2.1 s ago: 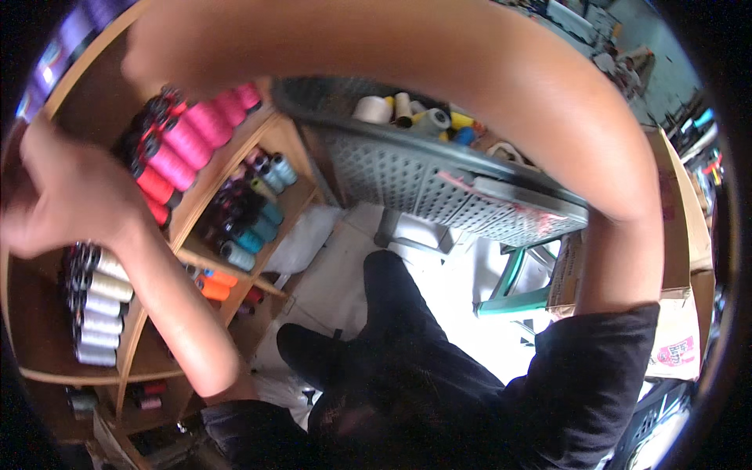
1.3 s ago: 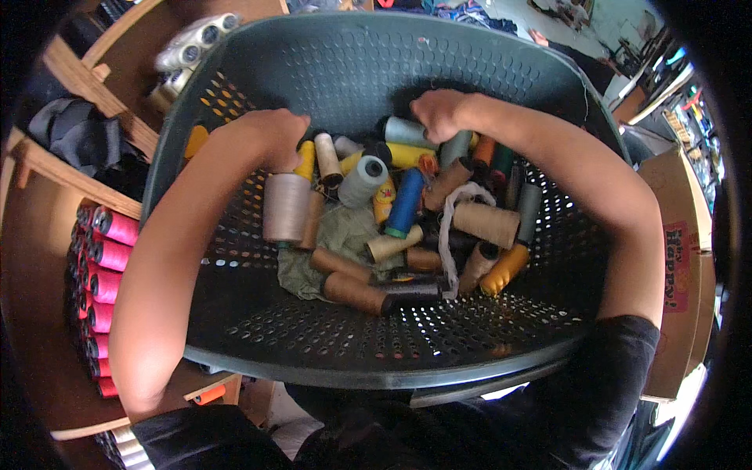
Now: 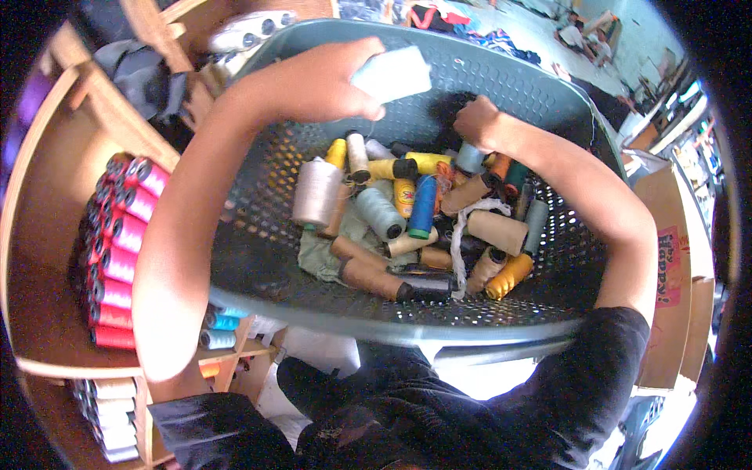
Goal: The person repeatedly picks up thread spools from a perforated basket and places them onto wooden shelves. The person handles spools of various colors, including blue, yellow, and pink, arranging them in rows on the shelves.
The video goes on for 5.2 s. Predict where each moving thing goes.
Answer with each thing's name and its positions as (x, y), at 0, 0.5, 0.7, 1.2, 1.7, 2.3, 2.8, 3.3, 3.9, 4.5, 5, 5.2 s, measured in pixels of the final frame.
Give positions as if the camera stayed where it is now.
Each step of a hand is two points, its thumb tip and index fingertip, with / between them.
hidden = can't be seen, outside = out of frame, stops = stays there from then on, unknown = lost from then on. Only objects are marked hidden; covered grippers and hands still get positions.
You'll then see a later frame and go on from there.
pale blue thread spool: (391, 75) (73, 392) (90, 461) hidden (109, 469) (111, 462) (110, 465) (114, 468) hidden hidden hidden hidden
pale gray-green thread spool: (471, 155) (161, 223) hidden outside outside (107, 450) (107, 452) (112, 457) hidden hidden hidden hidden
bright blue thread spool: (423, 206) (423, 206) (423, 206) (423, 206) (423, 206) (423, 206) (423, 206) (423, 206) (423, 206) (423, 206) (428, 215) (413, 193)
left hand: (374, 115)/(383, 75) (78, 413)/(16, 279) (101, 454)/(57, 398) unknown
right hand: (481, 146)/(477, 137) (321, 181)/(275, 66) (159, 441)/(87, 372) outside outside/(119, 467) (119, 454)/(110, 444) (124, 455)/(112, 444) outside (197, 217)/(173, 214) (443, 168)/(434, 146) (434, 215)/(411, 207) (427, 207)/(411, 185)

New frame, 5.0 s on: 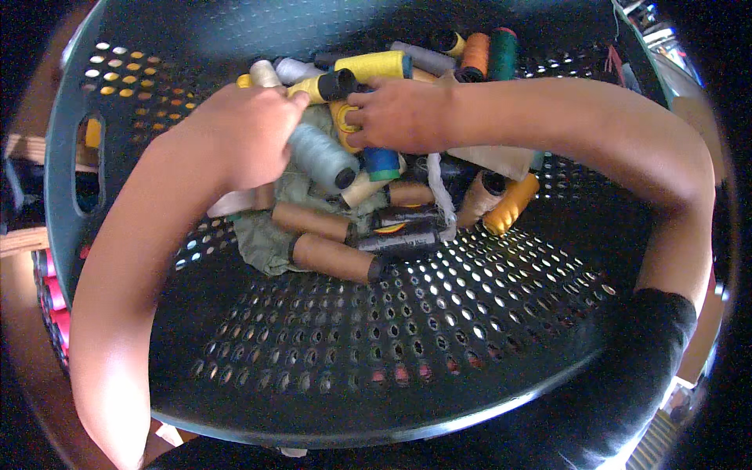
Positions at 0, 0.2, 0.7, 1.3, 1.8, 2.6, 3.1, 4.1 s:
bright blue thread spool: (380, 155) (347, 136) (274, 101) (255, 59) (250, 91) (209, 17) (147, 36) outside
tan thread spool with black core: (481, 199) (481, 199) (481, 199) (481, 199) (481, 199) (481, 199) (481, 199) (448, 144)
left hand: (275, 146)/(290, 106) (280, 148)/(279, 93) (223, 120)/(267, 73) (237, 121)/(254, 38) (217, 135)/(236, 66) (218, 61)/(207, 2) outside outside
right hand: (389, 140)/(356, 139) (377, 136)/(346, 112) (390, 94)/(375, 80) (422, 175)/(423, 155) (292, 76)/(319, 96) (412, 15)/(407, 5) (455, 134)/(426, 104) (474, 165)/(501, 117)

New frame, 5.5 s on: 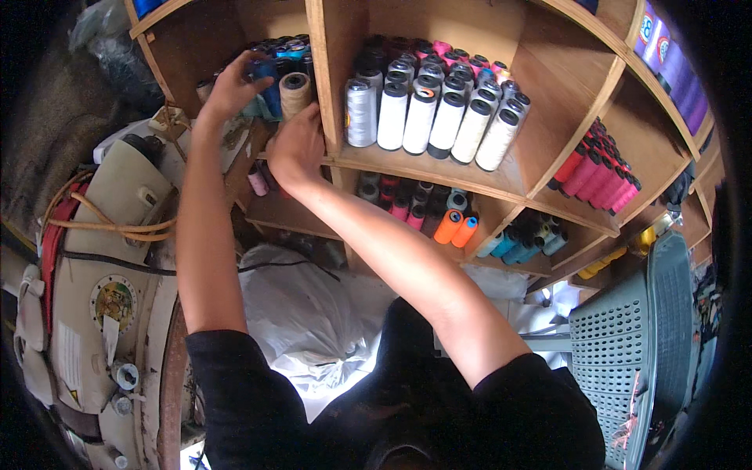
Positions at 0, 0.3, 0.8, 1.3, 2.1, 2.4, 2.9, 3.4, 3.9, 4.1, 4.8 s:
bright blue thread spool: (267, 87) (284, 84) (286, 81) (293, 78) hidden hidden hidden hidden hidden hidden hidden
tan thread spool with black core: (295, 95) (308, 79) (308, 77) (307, 75) hidden hidden hidden hidden hidden hidden hidden
thick gray-blue thread spool: (623, 337) (623, 337) (623, 337) (623, 337) (623, 337) (623, 337) (623, 337) (606, 316) (604, 327) stops
left hand: (269, 77)/(263, 52) (290, 87)/(290, 61) (277, 99)/(285, 58) (280, 101)/(287, 54) unknown
right hand: (284, 134)/(314, 107) (301, 101)/(325, 83) (304, 108)/(327, 82) (304, 113)/(319, 89) (615, 209)/(618, 197) unknown

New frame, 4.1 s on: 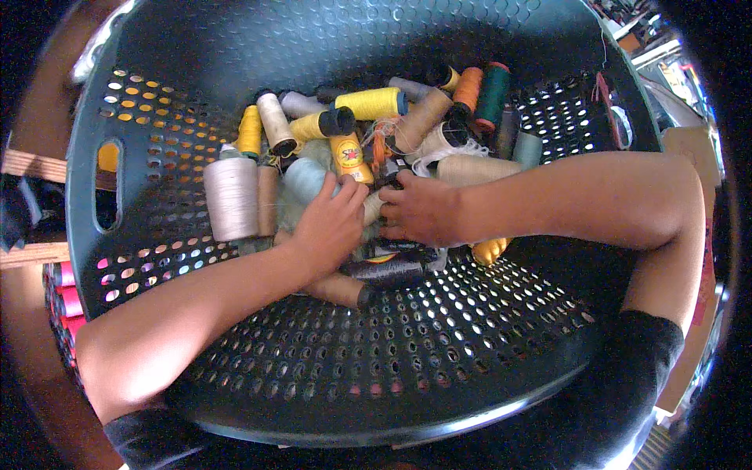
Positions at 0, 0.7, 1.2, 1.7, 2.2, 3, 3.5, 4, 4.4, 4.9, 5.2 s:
slim cream thread spool: (371, 208) hidden hidden outside hidden outside outside outside outside hidden hidden
slim brown thread spool: hidden hidden (347, 151) (102, 428) outside outside outside outside outside hidden hidden
left hand: (351, 227)/(351, 205) (360, 234)/(365, 198) (367, 233)/(361, 210) outside outside outside outside outside outside unknown
right hand: (412, 236)/(389, 231) (411, 233)/(391, 226) (340, 215)/(311, 169) unknown

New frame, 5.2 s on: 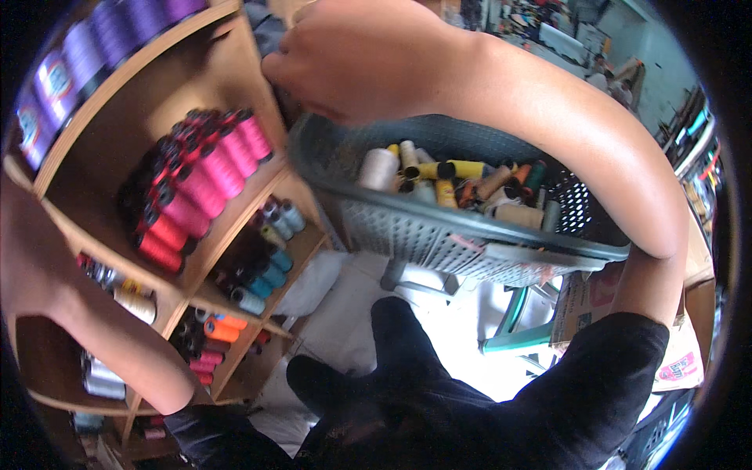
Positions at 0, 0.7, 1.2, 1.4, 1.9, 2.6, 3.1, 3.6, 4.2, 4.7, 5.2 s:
golden yellow labeled thread spool: (445, 193) (445, 193) (445, 193) (445, 193) (449, 193) (444, 196) (439, 199) (423, 119) (406, 125) (423, 102) (410, 96)
right hand: (312, 89)/(316, 79) (484, 213)/(486, 211) (501, 224)/(495, 220) (505, 225)/(494, 219) (472, 216)/(465, 207) (474, 189)/(469, 171) (482, 188)/(478, 163) (456, 204)/(438, 183) (460, 189)/(452, 172) (395, 172)/(394, 162) (400, 154)/(385, 151)

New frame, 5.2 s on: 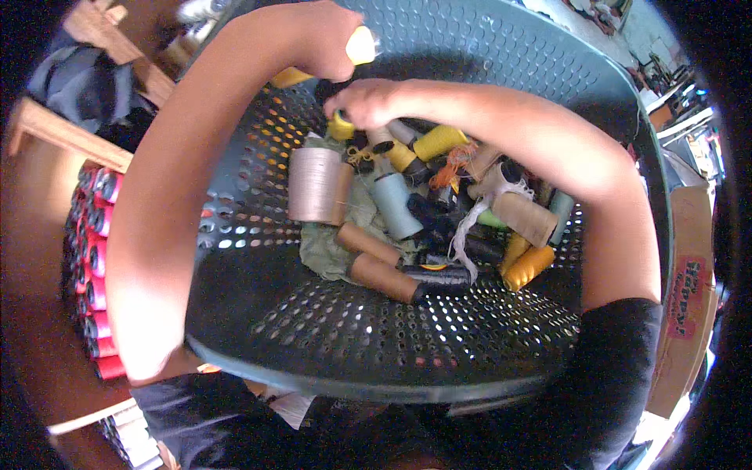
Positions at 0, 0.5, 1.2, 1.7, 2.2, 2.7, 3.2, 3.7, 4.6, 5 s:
golden yellow labeled thread spool: (341, 53) (76, 219) hidden outside outside outside outside outside hidden hidden
yellow thread spool with green core: (341, 123) (144, 26) hidden outside (145, 469) outside outside outside hidden hidden
right hand: (348, 125)/(327, 121) outside unknown

